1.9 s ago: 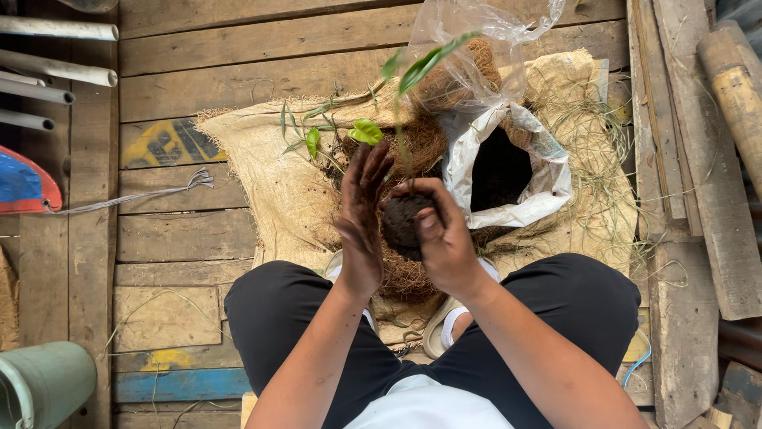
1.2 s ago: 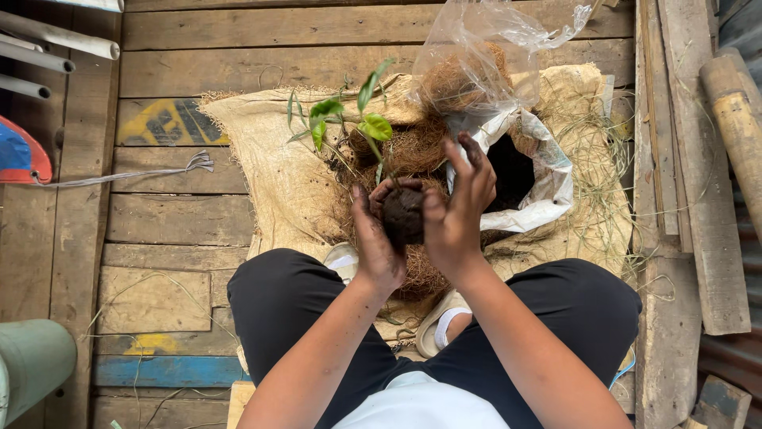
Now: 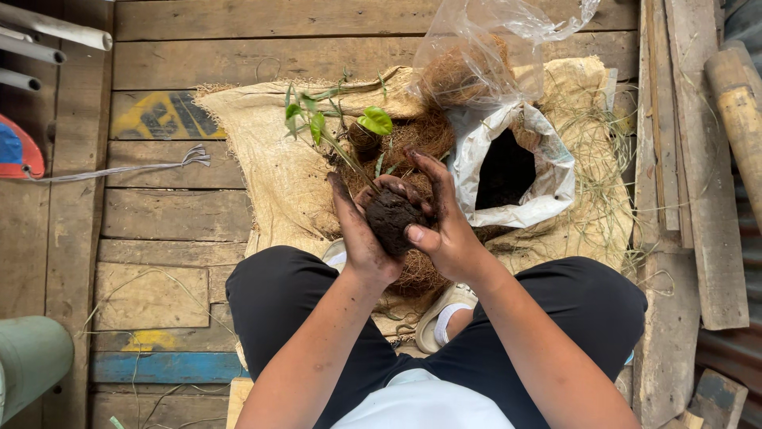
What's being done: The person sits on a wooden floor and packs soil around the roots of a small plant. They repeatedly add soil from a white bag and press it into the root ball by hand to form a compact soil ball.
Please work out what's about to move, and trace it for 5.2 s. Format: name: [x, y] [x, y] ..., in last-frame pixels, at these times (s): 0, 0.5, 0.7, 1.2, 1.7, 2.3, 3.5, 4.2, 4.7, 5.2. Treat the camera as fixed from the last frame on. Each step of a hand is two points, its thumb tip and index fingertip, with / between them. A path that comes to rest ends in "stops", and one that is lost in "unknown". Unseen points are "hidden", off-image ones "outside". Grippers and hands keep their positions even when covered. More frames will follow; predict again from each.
small plant with dark soil root ball: [394, 219] [383, 213] [381, 214] [378, 213] [385, 213] [375, 214] [384, 249] [375, 232] [361, 222] [409, 169]
left hand: [327, 176]/[397, 187] [327, 176]/[384, 181] [325, 175]/[382, 179] [322, 175]/[381, 184] [331, 187]/[394, 192] [328, 196]/[392, 196] [356, 227]/[395, 178] [337, 185]/[373, 197] [316, 177]/[361, 187] [334, 199]/[376, 137]
right hand: [409, 232]/[419, 158] [401, 236]/[396, 220] [402, 239]/[399, 215] [409, 242]/[396, 218] [405, 233]/[405, 216] [392, 236]/[385, 212] [401, 252]/[420, 181] [420, 248]/[432, 164] [375, 244]/[404, 186] [390, 200]/[416, 136]

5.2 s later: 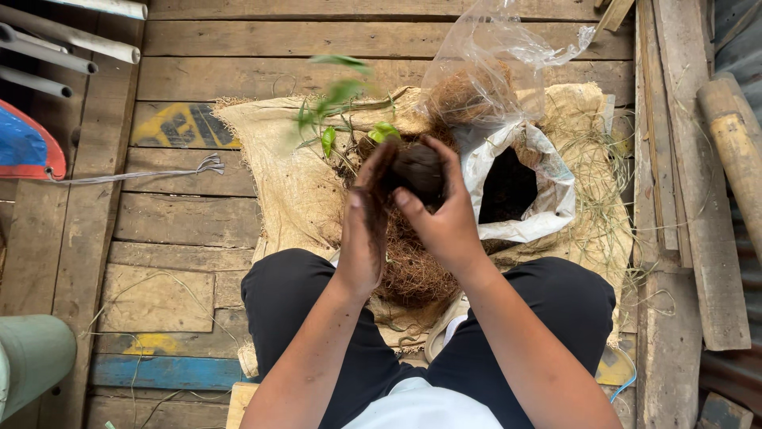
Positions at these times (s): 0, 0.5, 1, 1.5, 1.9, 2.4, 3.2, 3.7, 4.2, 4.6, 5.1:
small plant with dark soil root ball: [417, 170] [453, 189] [395, 220] [399, 220] [422, 214] [407, 222] [394, 207] [386, 209] [392, 203] [382, 208] [364, 204]
left hand: [351, 189]/[388, 140] [374, 183]/[388, 156] [333, 180]/[379, 144] [350, 188]/[397, 194] [375, 190]/[421, 177] [363, 188]/[402, 196] [337, 177]/[399, 164] [337, 179]/[377, 176] [340, 177]/[391, 159] [324, 180]/[369, 179] [308, 187]/[356, 182]
right hand: [399, 196]/[424, 142] [458, 185]/[446, 149] [380, 245]/[389, 192] [439, 203]/[438, 151] [496, 171]/[473, 130] [468, 178]/[441, 146] [441, 194]/[412, 161] [432, 205]/[411, 161] [421, 201]/[413, 156] [403, 222]/[400, 169] [386, 223]/[386, 199]

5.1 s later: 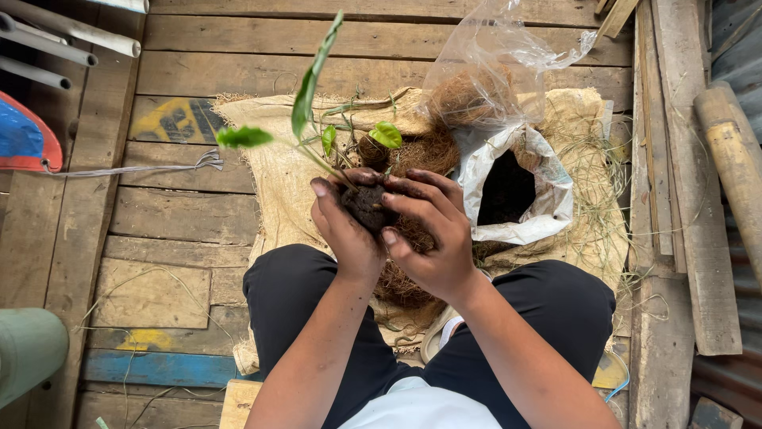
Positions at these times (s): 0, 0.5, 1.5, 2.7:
small plant with dark soil root ball: [368, 206] [370, 211] [392, 205] [366, 207]
left hand: [312, 187]/[360, 183] [315, 213]/[374, 194] [361, 198]/[392, 173] [322, 171]/[357, 167]
right hand: [390, 226]/[391, 202] [384, 233]/[393, 209] [390, 237]/[413, 207] [389, 265]/[400, 194]

